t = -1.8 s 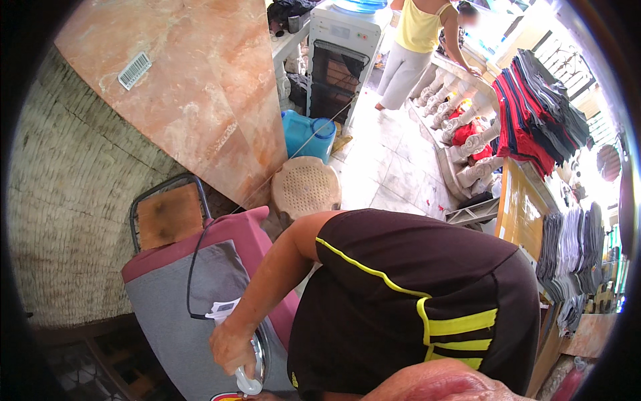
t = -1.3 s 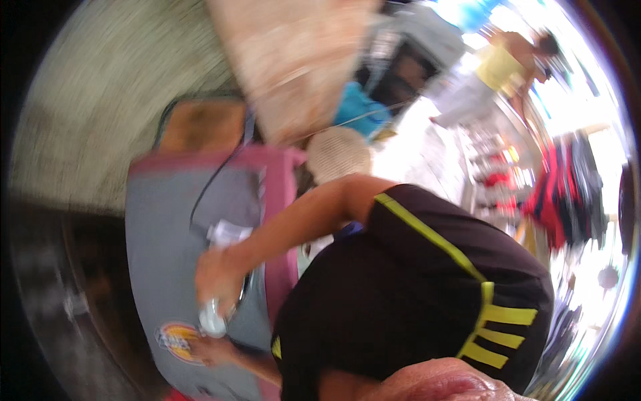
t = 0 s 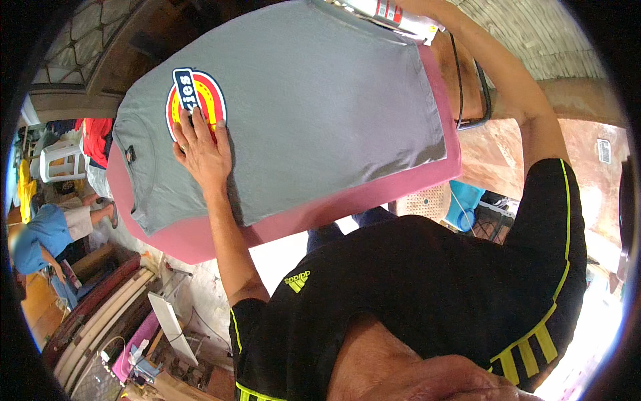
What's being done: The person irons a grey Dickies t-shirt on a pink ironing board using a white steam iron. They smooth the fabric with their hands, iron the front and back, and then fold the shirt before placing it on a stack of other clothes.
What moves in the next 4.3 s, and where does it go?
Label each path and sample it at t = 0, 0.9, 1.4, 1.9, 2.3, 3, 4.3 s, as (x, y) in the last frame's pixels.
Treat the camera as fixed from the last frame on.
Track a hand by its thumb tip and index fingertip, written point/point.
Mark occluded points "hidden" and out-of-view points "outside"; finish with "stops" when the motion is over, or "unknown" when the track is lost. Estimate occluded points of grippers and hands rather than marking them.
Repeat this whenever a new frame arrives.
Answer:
white steam iron: (386, 15) (392, 44) (424, 76) (423, 128) (390, 137) (302, 181) (308, 134)
left hand: (221, 122)/(195, 110) (275, 159)/(234, 150) (277, 158)/(235, 147) (275, 155)/(234, 145) (276, 154)/(235, 145) (234, 204)/(220, 192) (241, 175)/(219, 158)
right hand: outside outside/(376, 7) (415, 42)/(411, 41) (427, 125)/(427, 108) (392, 138)/(393, 118) (294, 187)/(300, 161) (300, 123)/(323, 114)

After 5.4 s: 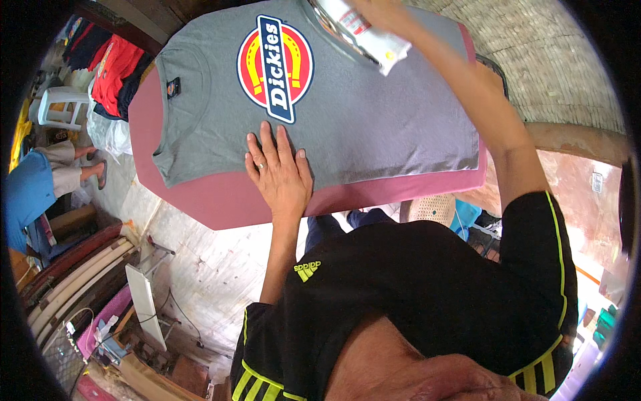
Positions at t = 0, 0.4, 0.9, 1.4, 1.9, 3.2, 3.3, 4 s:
white steam iron: (356, 28) (377, 44) (429, 150) (463, 142) (439, 141) (450, 88) (454, 100) (464, 55)
left hand: (300, 152)/(279, 128) (295, 149)/(276, 126) (288, 137)/(269, 116) (282, 138)/(264, 116) (276, 138)/(268, 118) (366, 107)/(346, 76) (365, 107)/(345, 76) (366, 113)/(340, 76)
right hand: outside outside (432, 145)/(433, 130) (471, 138)/(468, 125) (446, 132)/(443, 112) (454, 81)/(458, 77) (457, 96)/(460, 89) (465, 10)/(463, 17)

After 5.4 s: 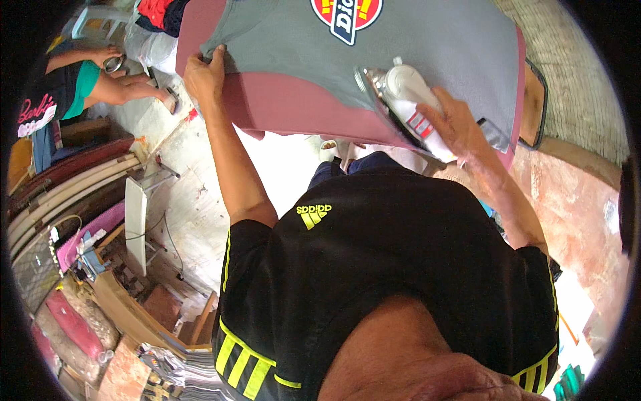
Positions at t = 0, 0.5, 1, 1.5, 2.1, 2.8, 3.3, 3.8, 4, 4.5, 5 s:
white steam iron: (409, 108) (311, 82) (251, 67) (284, 64) (352, 94) (239, 67) (275, 54) (247, 52) (287, 55) (399, 107) (430, 48)
left hand: (221, 48)/(203, 56) (204, 53)/(201, 59) (192, 68)/(195, 70) (208, 56)/(204, 63) (208, 48)/(205, 56) (186, 56)/(193, 57) (219, 48)/(211, 57) (187, 51)/(192, 47) (219, 52)/(217, 34) (285, 67)/(274, 38) (275, 65)/(266, 39)
right hand: (418, 104)/(426, 100) (292, 72)/(309, 65) (222, 58)/(242, 49) (261, 54)/(284, 45) (359, 92)/(362, 78) (226, 64)/(245, 54) (266, 43)/(286, 39) (231, 46)/(254, 38) (271, 48)/(292, 41) (410, 107)/(423, 94) (443, 24)/(442, 36)

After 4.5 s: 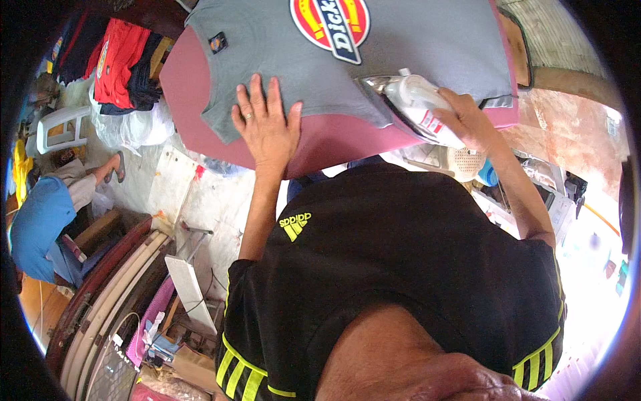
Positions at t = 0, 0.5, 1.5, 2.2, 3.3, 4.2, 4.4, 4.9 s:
white steam iron: (421, 108) (425, 38) (494, 44) (522, 56) (528, 52) stops
grey Dickies t-shirt: (381, 45) (381, 45) (381, 45) (381, 45) (381, 45) (381, 45) (381, 45) (407, 40)
left hand: (298, 105)/(274, 80) (287, 106)/(265, 82) (277, 108)/(255, 92) (495, 61)/(501, 57) (481, 55)/(485, 45) (289, 128)/(275, 106) (256, 141)/(255, 116) (228, 132)/(230, 114)
right hand: (435, 109)/(438, 89) (429, 12)/(429, 21) (510, 20)/(505, 20) (530, 34)/(527, 33) (480, 72)/(470, 60) (512, 98)/(506, 73) (503, 109)/(512, 83) (522, 98)/(520, 89)

